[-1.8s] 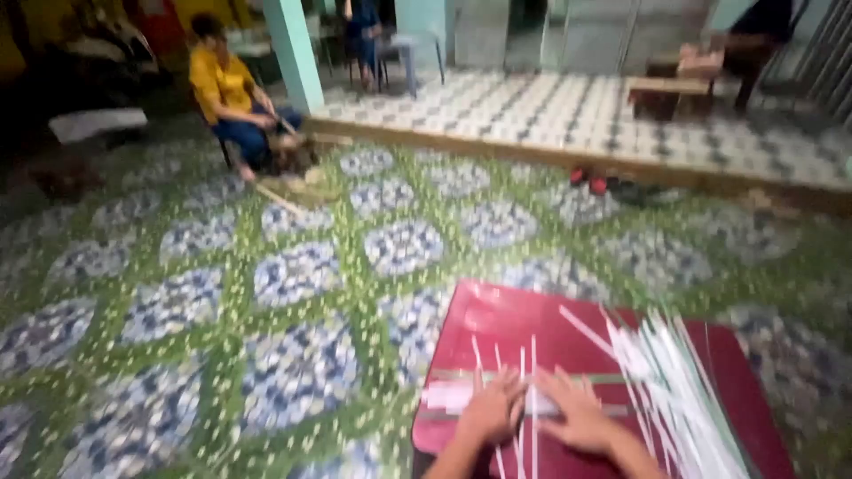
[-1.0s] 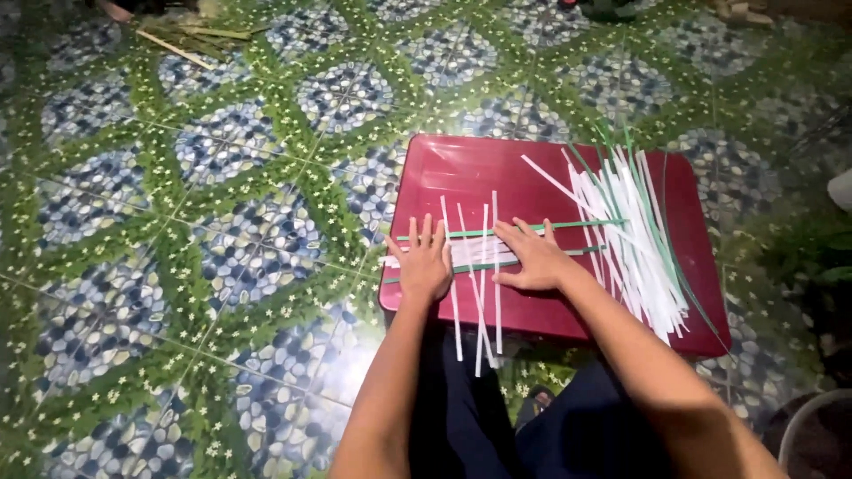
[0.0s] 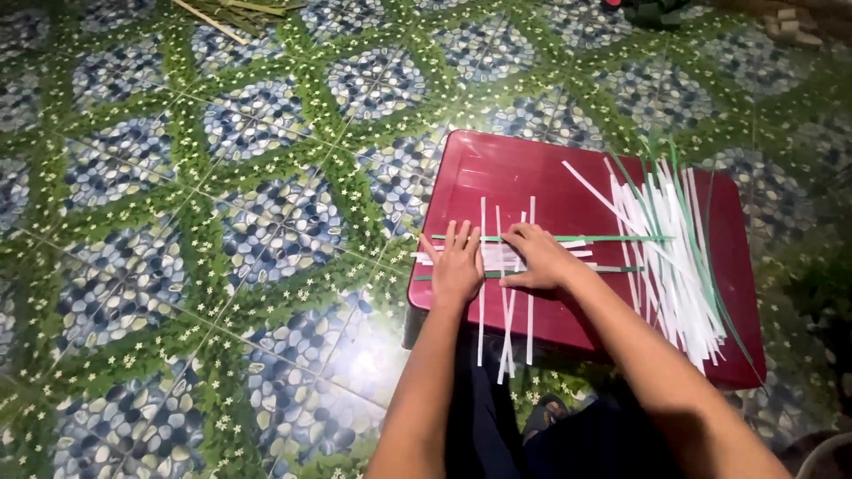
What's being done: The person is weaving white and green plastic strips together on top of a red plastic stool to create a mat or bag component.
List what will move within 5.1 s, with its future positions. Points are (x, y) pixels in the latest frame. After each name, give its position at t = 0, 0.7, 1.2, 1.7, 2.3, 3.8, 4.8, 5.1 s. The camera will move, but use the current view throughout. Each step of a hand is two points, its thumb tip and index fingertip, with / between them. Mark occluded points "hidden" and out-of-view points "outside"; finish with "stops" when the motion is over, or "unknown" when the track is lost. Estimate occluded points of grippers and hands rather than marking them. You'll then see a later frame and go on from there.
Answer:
white plastic strip: (531, 279) (529, 283) (530, 284) (530, 283) (524, 283) (524, 281) (520, 282) (513, 283)
right hand: (502, 288)/(504, 239) (502, 288)/(500, 243) (510, 301)/(510, 244) (504, 300)/(498, 240) (491, 296)/(488, 242) (500, 295)/(496, 236) (519, 294)/(519, 234) (514, 297)/(510, 226)

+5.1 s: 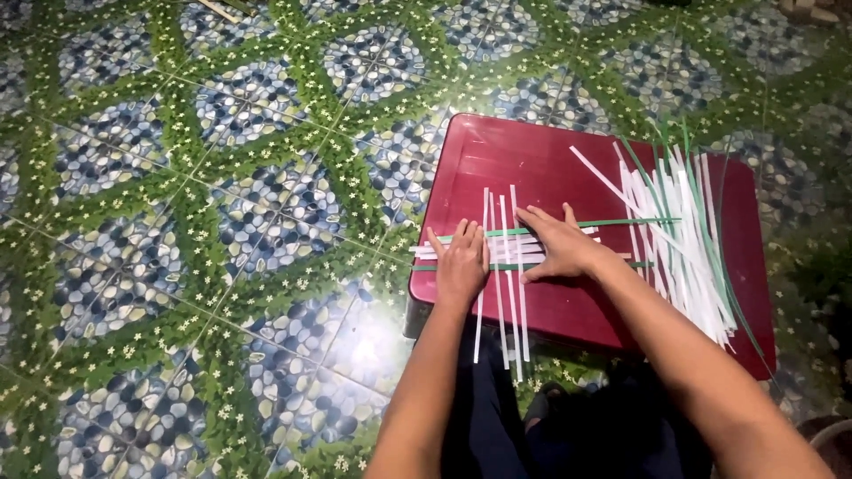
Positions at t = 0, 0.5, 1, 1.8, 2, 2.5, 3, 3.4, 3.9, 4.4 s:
white plastic strip: (519, 273) (521, 237) (532, 236) (537, 242) (532, 244) (527, 246) stops
right hand: (520, 287)/(516, 213) (512, 292)/(505, 218) (571, 257)/(571, 227) (572, 286)/(570, 275) (554, 292)/(551, 278) (536, 284)/(538, 277) (533, 290)/(533, 277) (536, 292)/(534, 277) (543, 285)/(541, 235) (537, 290)/(527, 228)

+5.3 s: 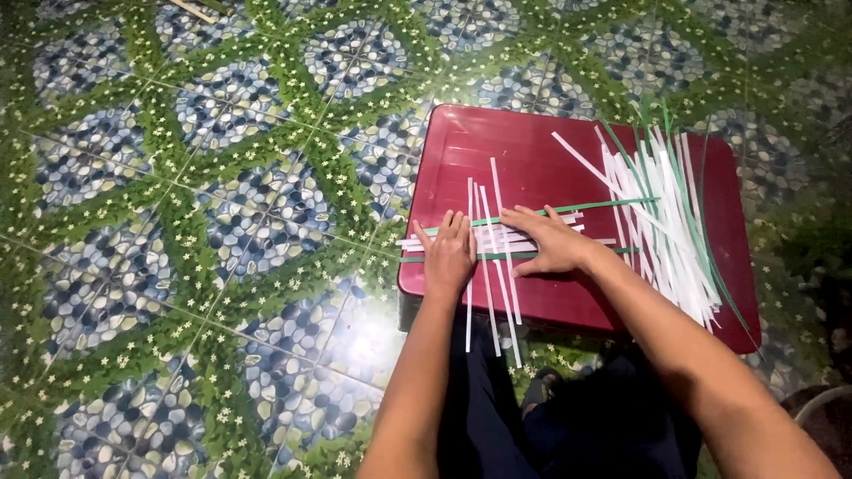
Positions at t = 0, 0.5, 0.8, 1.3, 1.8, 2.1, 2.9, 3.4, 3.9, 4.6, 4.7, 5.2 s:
left hand: (470, 231)/(469, 218) (471, 230)/(470, 217) (470, 230)/(469, 217) (470, 231)/(469, 217) (470, 230)/(469, 217) (471, 230)/(470, 217) (471, 230)/(470, 218) (470, 230)/(469, 219) (470, 232)/(469, 219) (470, 233)/(469, 220) (470, 234)/(469, 220) (445, 232)/(432, 201)
right hand: (515, 280)/(501, 220) (511, 272)/(489, 232) (506, 279)/(490, 233) (498, 278)/(489, 218) (503, 277)/(493, 215) (518, 273)/(503, 213) (515, 274)/(505, 220) (515, 274)/(508, 223) (515, 268)/(514, 214) (553, 257)/(584, 211) (593, 257)/(634, 213) (644, 317)/(656, 298)

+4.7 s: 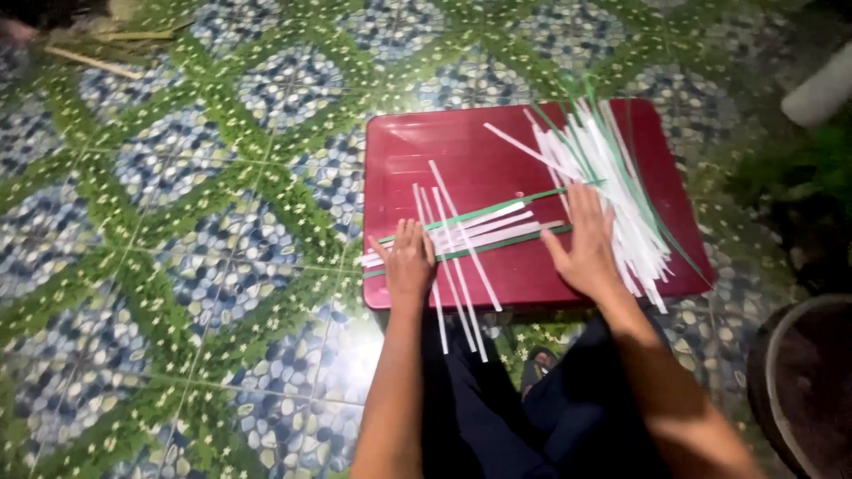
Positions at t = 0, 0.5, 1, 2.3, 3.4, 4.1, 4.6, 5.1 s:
left hand: (425, 237)/(421, 223) (398, 240)/(378, 214) (467, 241)/(461, 212) (465, 245)/(456, 218) (451, 253)/(440, 226) stops
right hand: (540, 234)/(567, 184) (602, 280)/(609, 259) (494, 309)/(485, 281) (596, 258)/(601, 251) (573, 239)/(580, 242) (579, 232)/(578, 234) (575, 228)/(578, 229) (541, 235)/(540, 224)

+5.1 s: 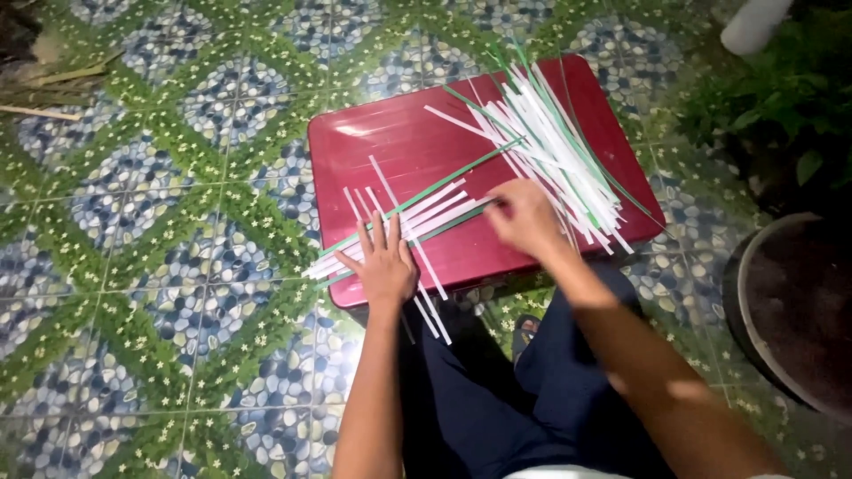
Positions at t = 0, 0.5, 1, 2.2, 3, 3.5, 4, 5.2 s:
woven white and green strips: (397, 232) (395, 231) (393, 230) (380, 240) stops
white plastic strip: hidden hidden hidden (509, 178) (536, 222) (578, 283) (631, 347) (502, 291)
left hand: (404, 243)/(396, 215) (402, 243)/(395, 215) (402, 241)/(395, 214) (387, 253)/(380, 226) stops
right hand: (492, 207)/(489, 196) (432, 285)/(426, 268) (486, 252)/(481, 239) (516, 194)/(522, 184) (558, 254)/(565, 259) (595, 300)/(577, 294) (623, 247)/(592, 264) (467, 251)/(460, 237)

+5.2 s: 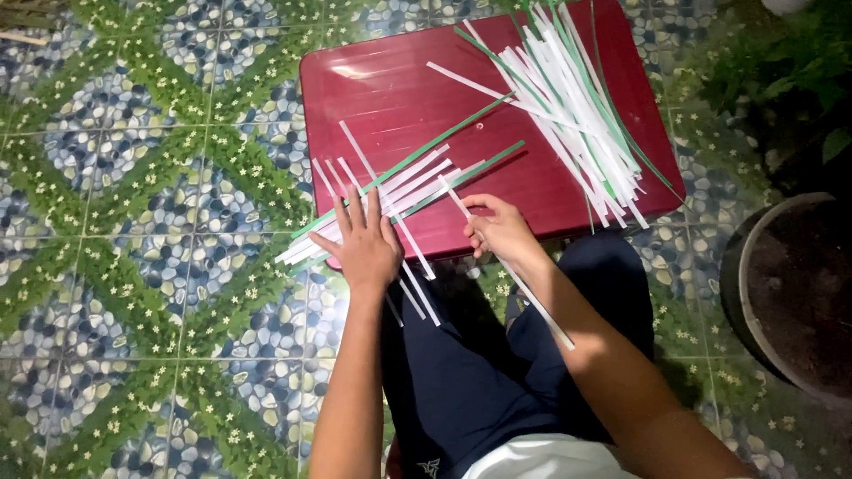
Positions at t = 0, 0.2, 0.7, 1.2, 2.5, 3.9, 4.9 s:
white plastic strip: (506, 263) (493, 268) (487, 281) (491, 289) (490, 263) (461, 279) (453, 288)
right hand: (472, 219)/(465, 202) (458, 224)/(449, 207) (448, 232)/(438, 217) (448, 232)/(441, 221) (459, 218)/(454, 203) (422, 234)/(413, 221) (415, 239)/(412, 225)

